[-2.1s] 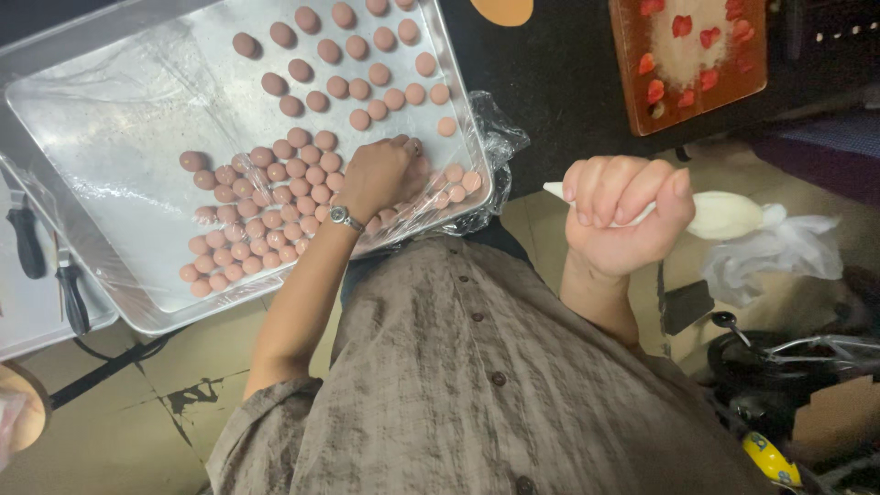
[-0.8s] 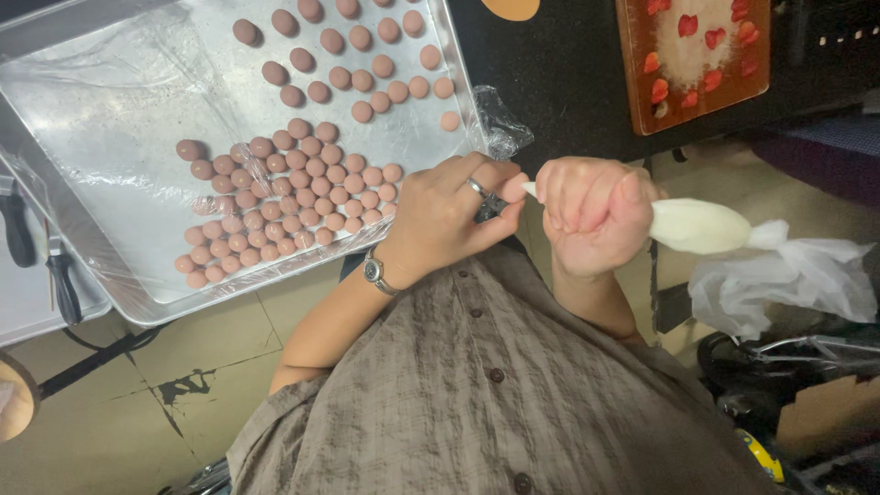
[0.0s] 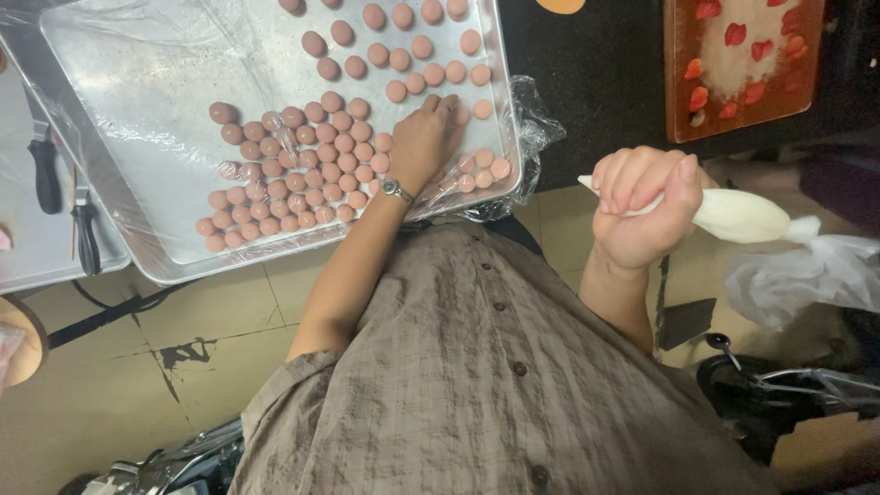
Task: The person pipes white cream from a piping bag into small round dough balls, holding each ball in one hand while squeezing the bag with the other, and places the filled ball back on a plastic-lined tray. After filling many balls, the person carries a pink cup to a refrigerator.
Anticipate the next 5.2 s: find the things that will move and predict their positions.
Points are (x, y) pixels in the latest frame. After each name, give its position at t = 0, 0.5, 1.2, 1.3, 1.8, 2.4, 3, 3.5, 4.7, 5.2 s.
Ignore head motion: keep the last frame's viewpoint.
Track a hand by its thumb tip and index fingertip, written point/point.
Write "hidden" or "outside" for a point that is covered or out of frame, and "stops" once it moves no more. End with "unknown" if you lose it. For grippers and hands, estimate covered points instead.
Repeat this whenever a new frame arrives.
piping bag of white cream: (708, 210) (704, 204) (716, 194) (719, 195) (727, 213) (731, 223) (737, 212) (738, 204) (733, 203) (733, 196)
small pink dough ball: hidden hidden (552, 184) (553, 185) (557, 183) (560, 187) (524, 161) (443, 111) stops
small pink dough ball: (484, 158) (484, 158) (484, 158) (484, 158) (484, 158) (484, 158) (484, 158) (484, 158) (508, 156) (552, 191)
left hand: (458, 128)/(453, 105) (456, 155)/(462, 153) (543, 210)/(542, 169) (545, 210)/(545, 170) (549, 206)/(549, 171) (549, 212)/(550, 174) (509, 182)/(512, 141) (442, 120)/(438, 104) (503, 178)/(506, 143) (555, 213)/(559, 169)
right hand: (699, 161)/(644, 209) (693, 160)/(639, 209) (722, 157)/(656, 211) (723, 159)/(659, 214) (715, 179)/(654, 230) (716, 187)/(655, 236) (721, 175)/(664, 230) (738, 163)/(675, 220) stops

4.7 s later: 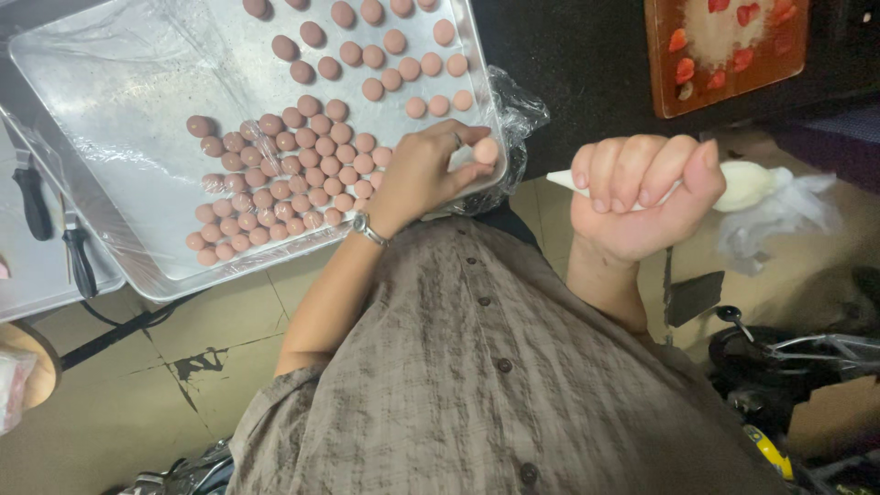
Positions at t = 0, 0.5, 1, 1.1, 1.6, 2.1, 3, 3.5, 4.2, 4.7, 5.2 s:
piping bag of white cream: (710, 186) (707, 180) (719, 207) (718, 211) (727, 202) (718, 191) (717, 200) (701, 175) (690, 199) (681, 219) (704, 195)
small pink dough ball: (485, 150) (524, 188) (527, 188) (527, 188) (439, 124) (422, 119) (395, 111) stops
small pink dough ball: (484, 158) (484, 158) (484, 158) (484, 158) (484, 158) (484, 158) (484, 158) (487, 151) (521, 190) (522, 190) (460, 133)
left hand: (483, 172)/(483, 136) (531, 209)/(531, 164) (535, 206)/(532, 165) (535, 206)/(532, 165) (445, 146)/(436, 106) (398, 121)/(386, 115) (479, 163)/(475, 142) (486, 171)/(480, 138) (525, 200)/(521, 175) (527, 198)/(523, 175) (464, 145)/(456, 122)
right hand: (714, 144)/(649, 206) (709, 144)/(647, 205) (707, 174)/(643, 227) (704, 179)/(641, 231) (715, 168)/(655, 216) (716, 153)/(653, 210) (725, 163)/(655, 217) (712, 136)/(648, 202) (665, 170)/(622, 221) (632, 185)/(605, 230) (678, 159)/(634, 209)

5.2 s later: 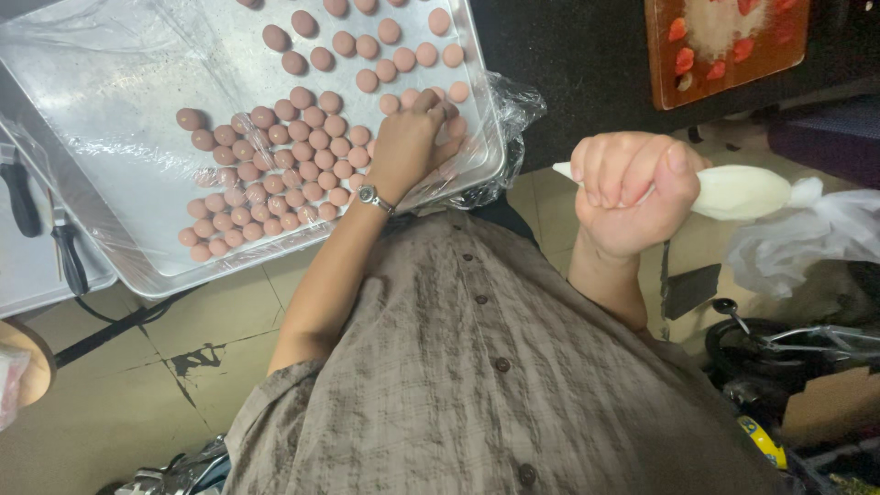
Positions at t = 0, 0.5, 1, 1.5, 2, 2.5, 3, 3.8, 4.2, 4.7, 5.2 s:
piping bag of white cream: (707, 190) (701, 195) (706, 173) (699, 167) (693, 200) (672, 190) (742, 217) (677, 159) (683, 157) (679, 154) (684, 147)
small pink dough ball: (455, 127) (462, 116) stops
small pink dough ball: hidden hidden (459, 134) (520, 179) (517, 176) (507, 161) (475, 143) (447, 128) (447, 120) stops
small pink dough ball: hidden hidden hidden hidden hidden hidden hidden hidden hidden (444, 133) (503, 170)
left hand: (460, 139)/(452, 115) (453, 139)/(461, 127) (459, 151)/(458, 129) (530, 194)/(521, 163) (528, 187)/(517, 167) (502, 172)/(490, 149) (440, 138)/(435, 130) (439, 166)/(440, 162) (447, 157)/(433, 154) (445, 152)/(443, 125) (510, 188)/(501, 153)
right hand: (680, 151)/(634, 204) (681, 155)/(634, 207) (700, 130)/(642, 192) (691, 130)/(635, 194) (656, 166)/(612, 219) (634, 157)/(606, 210) (778, 178)/(690, 198) (716, 97)/(673, 164) (719, 95)/(673, 163) (719, 90)/(671, 158) (699, 114)/(641, 181)

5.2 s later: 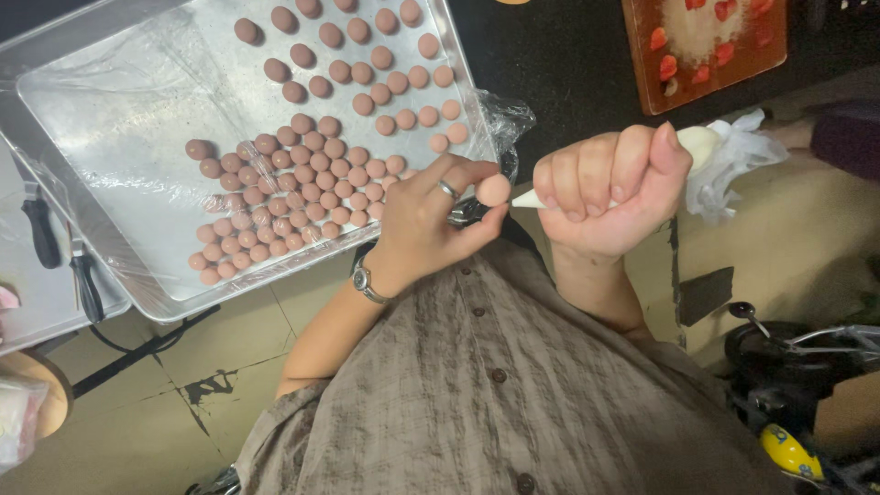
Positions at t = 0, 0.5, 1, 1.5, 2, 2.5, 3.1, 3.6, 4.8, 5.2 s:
piping bag of white cream: (663, 159) (681, 187) (667, 228) (695, 205) (696, 209) (688, 184) (661, 153) (665, 184) (667, 230) (655, 219)
small pink dough ball: (492, 190) (500, 198) (499, 197) (418, 149) stops
small pink dough ball: hidden hidden hidden hidden hidden hidden (467, 169) (507, 193) stops
left hand: (500, 206)/(489, 173) (511, 209)/(501, 181) (512, 205)/(500, 177) (421, 153)/(410, 140) (406, 168)/(398, 150) (404, 176)/(399, 166) (462, 192)/(453, 160) (503, 206)/(490, 180) stops
right hand: (674, 128)/(625, 193) (661, 159)/(616, 217) (621, 202)/(592, 243) (674, 178)/(627, 220) (682, 176)/(630, 217) (690, 144)/(626, 201) (678, 113)/(625, 184) (654, 154)/(604, 217) (636, 199)/(596, 244) (607, 196)/(589, 238)

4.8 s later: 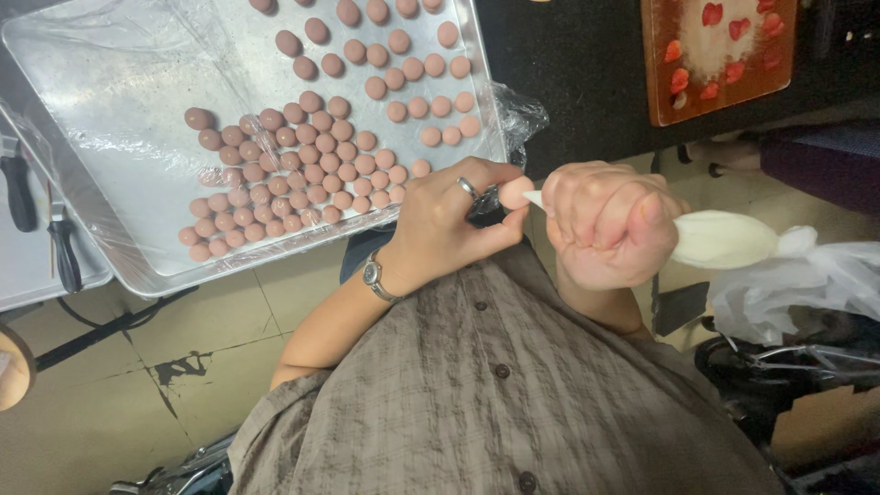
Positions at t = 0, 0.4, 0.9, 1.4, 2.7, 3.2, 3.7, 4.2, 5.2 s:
piping bag of white cream: (687, 234) (677, 222) (717, 196) (717, 196) (588, 18) (495, 50) (495, 50) hidden hidden
small pink dough ball: (514, 193) (514, 189) (382, 126) (419, 138) (466, 94) hidden hidden hidden hidden
left hand: (522, 206)/(510, 176) (520, 201)/(508, 174) (391, 130)/(378, 120) (412, 144)/(402, 139) (254, 232)/(251, 233) (143, 327)/(157, 323) (246, 409)/(263, 409) outside outside
right hand: (662, 200)/(611, 244) (633, 195)/(604, 239) (719, 160)/(660, 210) (718, 155)/(653, 208) (580, 20)/(613, 6) (358, 42)/(370, 17) (102, 332)/(89, 326) outside outside

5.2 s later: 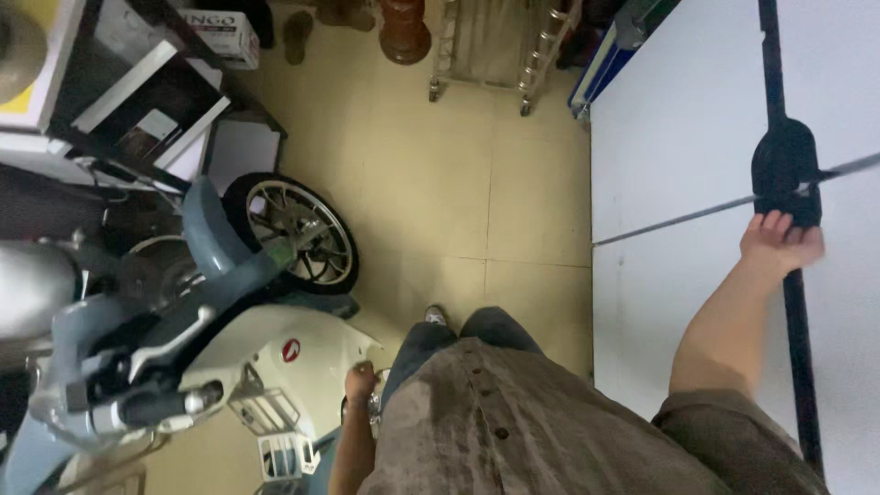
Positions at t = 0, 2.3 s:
refrigerator door: (846, 330) outside
left hand: (379, 341)/(377, 348) outside
right hand: (843, 218)/(813, 198) (504, 398)/(501, 417)

